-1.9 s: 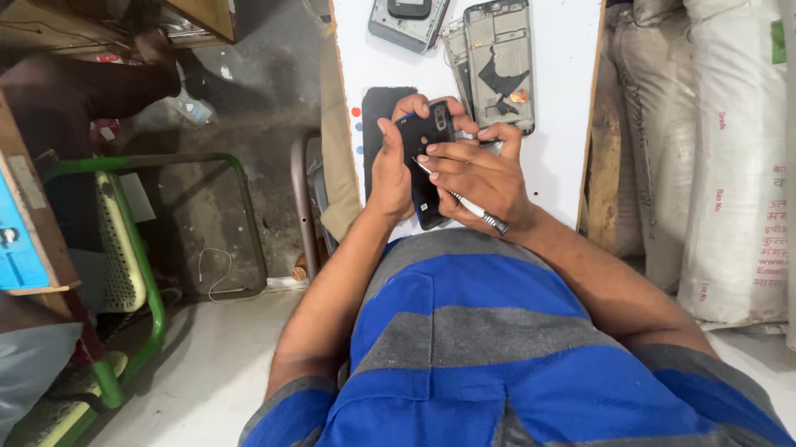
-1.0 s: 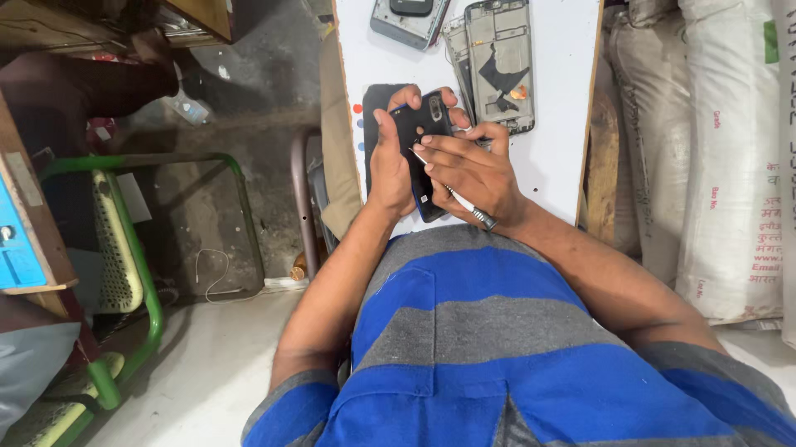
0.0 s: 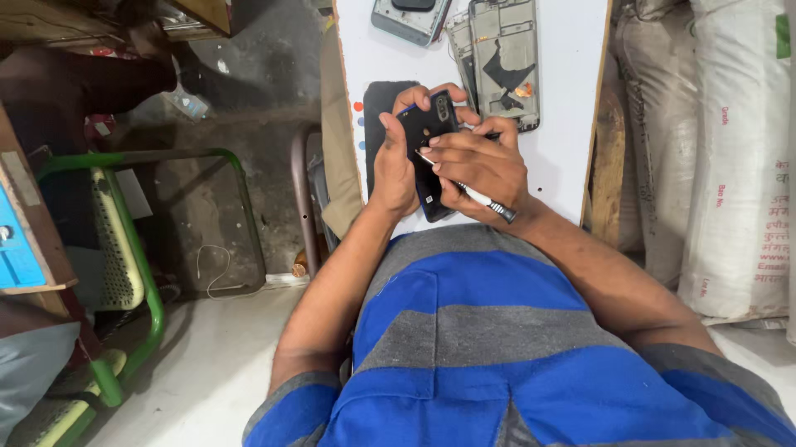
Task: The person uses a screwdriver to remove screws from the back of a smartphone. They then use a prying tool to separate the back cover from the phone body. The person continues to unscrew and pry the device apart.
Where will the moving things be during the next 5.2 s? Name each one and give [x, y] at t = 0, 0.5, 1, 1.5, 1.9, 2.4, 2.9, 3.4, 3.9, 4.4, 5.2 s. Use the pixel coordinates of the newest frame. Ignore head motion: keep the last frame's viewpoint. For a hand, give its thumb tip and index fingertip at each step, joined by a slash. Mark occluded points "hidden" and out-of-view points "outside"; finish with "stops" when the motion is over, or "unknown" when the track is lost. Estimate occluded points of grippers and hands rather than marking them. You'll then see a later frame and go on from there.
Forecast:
black smartphone back cover with blue edge: [432, 156] [430, 161] [434, 160] [434, 163] [436, 163] [437, 164] [435, 163] [436, 164] [438, 166] stops
white and black precision screwdriver: [473, 192] [480, 188] [474, 162] [472, 159] [466, 151] [462, 162] [477, 156] [465, 159] [465, 165] [479, 157] [468, 164]
left hand: [377, 116]/[431, 109] [372, 116]/[427, 109] [384, 131]/[433, 106] [390, 140]/[434, 111] [396, 145]/[438, 115] [396, 145]/[438, 114] [391, 140]/[436, 112] [395, 146]/[437, 116] [401, 147]/[444, 116] [388, 135]/[437, 113] [402, 145]/[448, 117]
right hand: [439, 172]/[438, 172] [448, 173]/[446, 163] [430, 168]/[444, 159] [432, 165]/[442, 165] [432, 165]/[439, 158] [436, 170]/[439, 164] [433, 166]/[451, 162] [435, 171]/[444, 168] [436, 172]/[445, 171] [436, 167]/[455, 161] [438, 169]/[447, 170]

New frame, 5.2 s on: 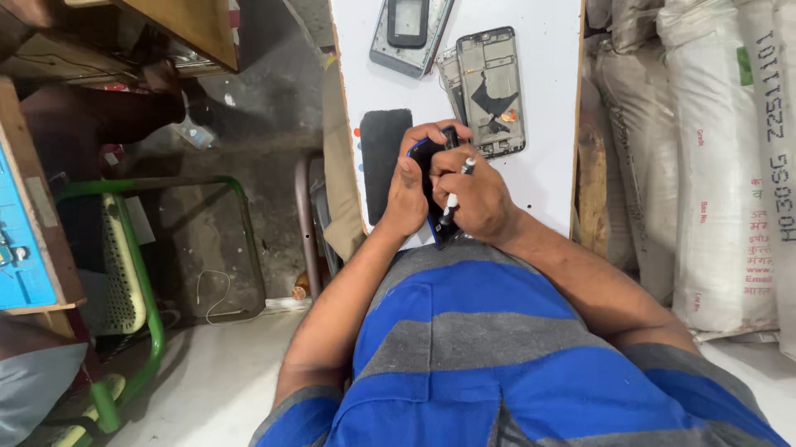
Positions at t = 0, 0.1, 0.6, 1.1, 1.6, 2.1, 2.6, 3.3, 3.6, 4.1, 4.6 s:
white and black precision screwdriver: [461, 181] [464, 178] [474, 174] [470, 166] [465, 181] [465, 183] [483, 168] [464, 175] [463, 180] [491, 160] [474, 158]
left hand: [400, 164]/[442, 138] [399, 162]/[442, 138] [382, 151]/[434, 132] [389, 151]/[437, 133] [398, 148]/[454, 136] [399, 147]/[458, 139] [384, 136]/[446, 126] [400, 137]/[461, 132] [406, 133]/[461, 135] [384, 150]/[443, 126] [401, 171]/[442, 126]
right hand: [434, 186]/[442, 186] [435, 182]/[443, 180] [434, 177]/[450, 172] [430, 175]/[447, 172] [435, 182]/[445, 189] [441, 183]/[445, 187] [441, 173]/[458, 170] [438, 178]/[449, 185] [431, 177]/[445, 183] [449, 161]/[463, 162] [432, 172]/[450, 161]

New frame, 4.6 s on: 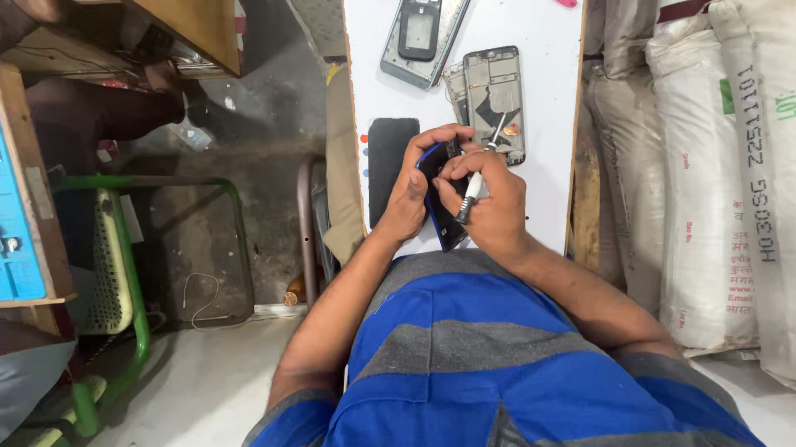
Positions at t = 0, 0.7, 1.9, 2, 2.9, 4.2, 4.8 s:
black smartphone back cover with blue edge: [444, 194] [446, 196] [448, 197] [447, 196] [445, 203] [450, 211] [448, 209]
white and black precision screwdriver: [481, 169] [482, 174] [492, 181] [501, 178] [476, 189] [473, 195] [486, 179]
left hand: [412, 178]/[451, 136] [420, 177]/[449, 140] [406, 166]/[463, 134] [399, 159]/[460, 132] [403, 157]/[461, 143] [416, 157]/[472, 149] [415, 154]/[470, 148]
right hand: [439, 180]/[458, 171] [443, 181]/[463, 178] [458, 183]/[467, 181] [472, 186]/[474, 175] [434, 191]/[449, 189] [445, 195]/[455, 196] [446, 182]/[467, 183]

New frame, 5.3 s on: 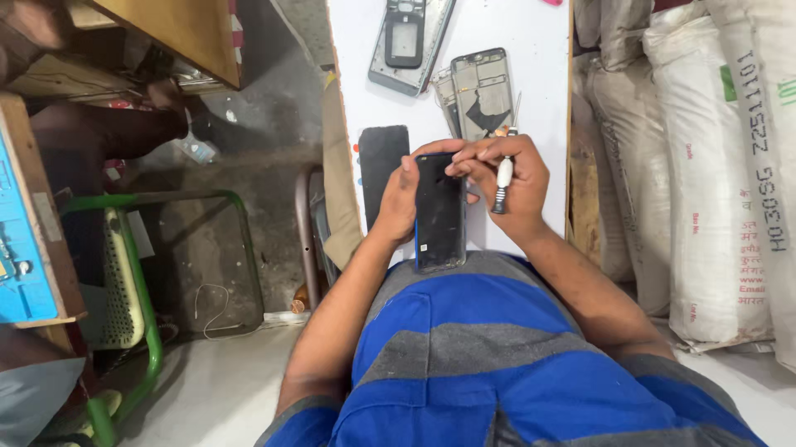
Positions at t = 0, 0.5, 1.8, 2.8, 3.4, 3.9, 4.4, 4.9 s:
white and black precision screwdriver: [507, 155] [555, 145] [474, 216] [495, 210] [484, 206] stops
left hand: [399, 159]/[459, 147] [397, 162]/[458, 151] [387, 154]/[439, 126] [392, 146]/[447, 142] [379, 145]/[459, 141] [384, 148]/[459, 141] [385, 150]/[459, 140] [391, 149]/[461, 142]
right hand: [472, 161]/[488, 156] [517, 136]/[532, 135] [454, 217]/[451, 200] [473, 201]/[477, 188] [462, 202]/[465, 184] stops

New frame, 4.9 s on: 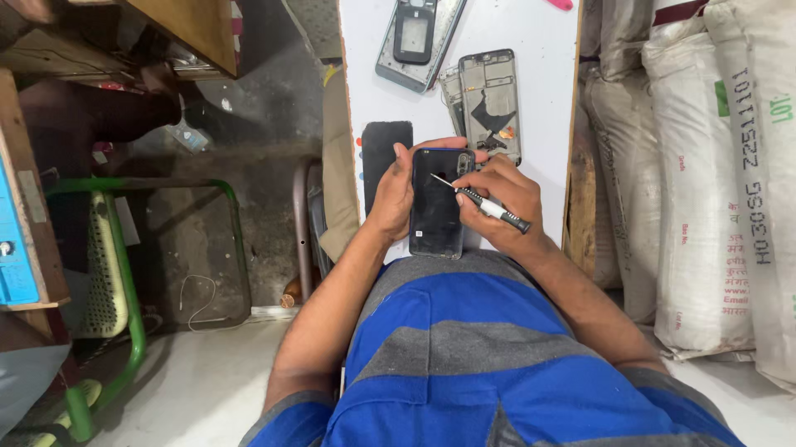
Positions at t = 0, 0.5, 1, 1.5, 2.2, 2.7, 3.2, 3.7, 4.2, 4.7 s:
white and black precision screwdriver: [483, 204] [471, 219] [460, 223] [458, 223] [453, 223] [459, 211] [515, 203] [528, 202] stops
left hand: [395, 144]/[464, 141] [384, 141]/[453, 129] [384, 139]/[443, 140] [388, 138]/[439, 148] [390, 136]/[431, 148] [389, 142]/[432, 146] [383, 138]/[443, 131] stops
right hand: [461, 198]/[461, 184] [450, 217]/[450, 204] [438, 217]/[435, 204] [435, 216]/[432, 201] [430, 211]/[431, 200] [442, 196]/[440, 184] [484, 213]/[481, 179] [526, 185]/[495, 189] [502, 182]/[500, 186] [501, 191]/[486, 177]

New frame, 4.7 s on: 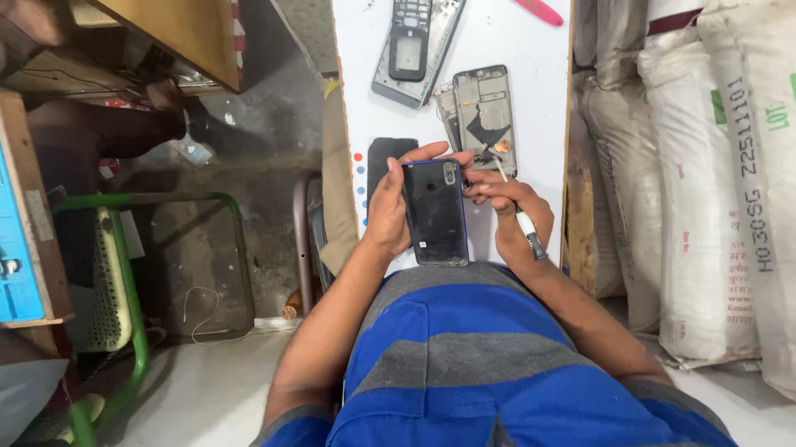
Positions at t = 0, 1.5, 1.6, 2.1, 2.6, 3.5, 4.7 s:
black smartphone back cover with blue edge: [437, 212] [475, 230] [475, 231] [481, 219] [454, 218] [398, 170] [410, 170]
white and black precision screwdriver: [520, 211] [549, 224] [547, 224] [549, 220] [547, 202] [533, 242] [492, 226]
left hand: [387, 158]/[444, 145] [441, 215]/[443, 217] [441, 211]/[441, 219] [458, 232]/[457, 215] [412, 204]/[434, 179] [358, 151]/[415, 123] [397, 144]/[432, 126]
right hand: [497, 201]/[482, 187] [500, 214]/[520, 206] [499, 214]/[519, 207] [504, 204]/[524, 201] [503, 195]/[520, 184] [532, 230]/[487, 196] [458, 214]/[464, 208]

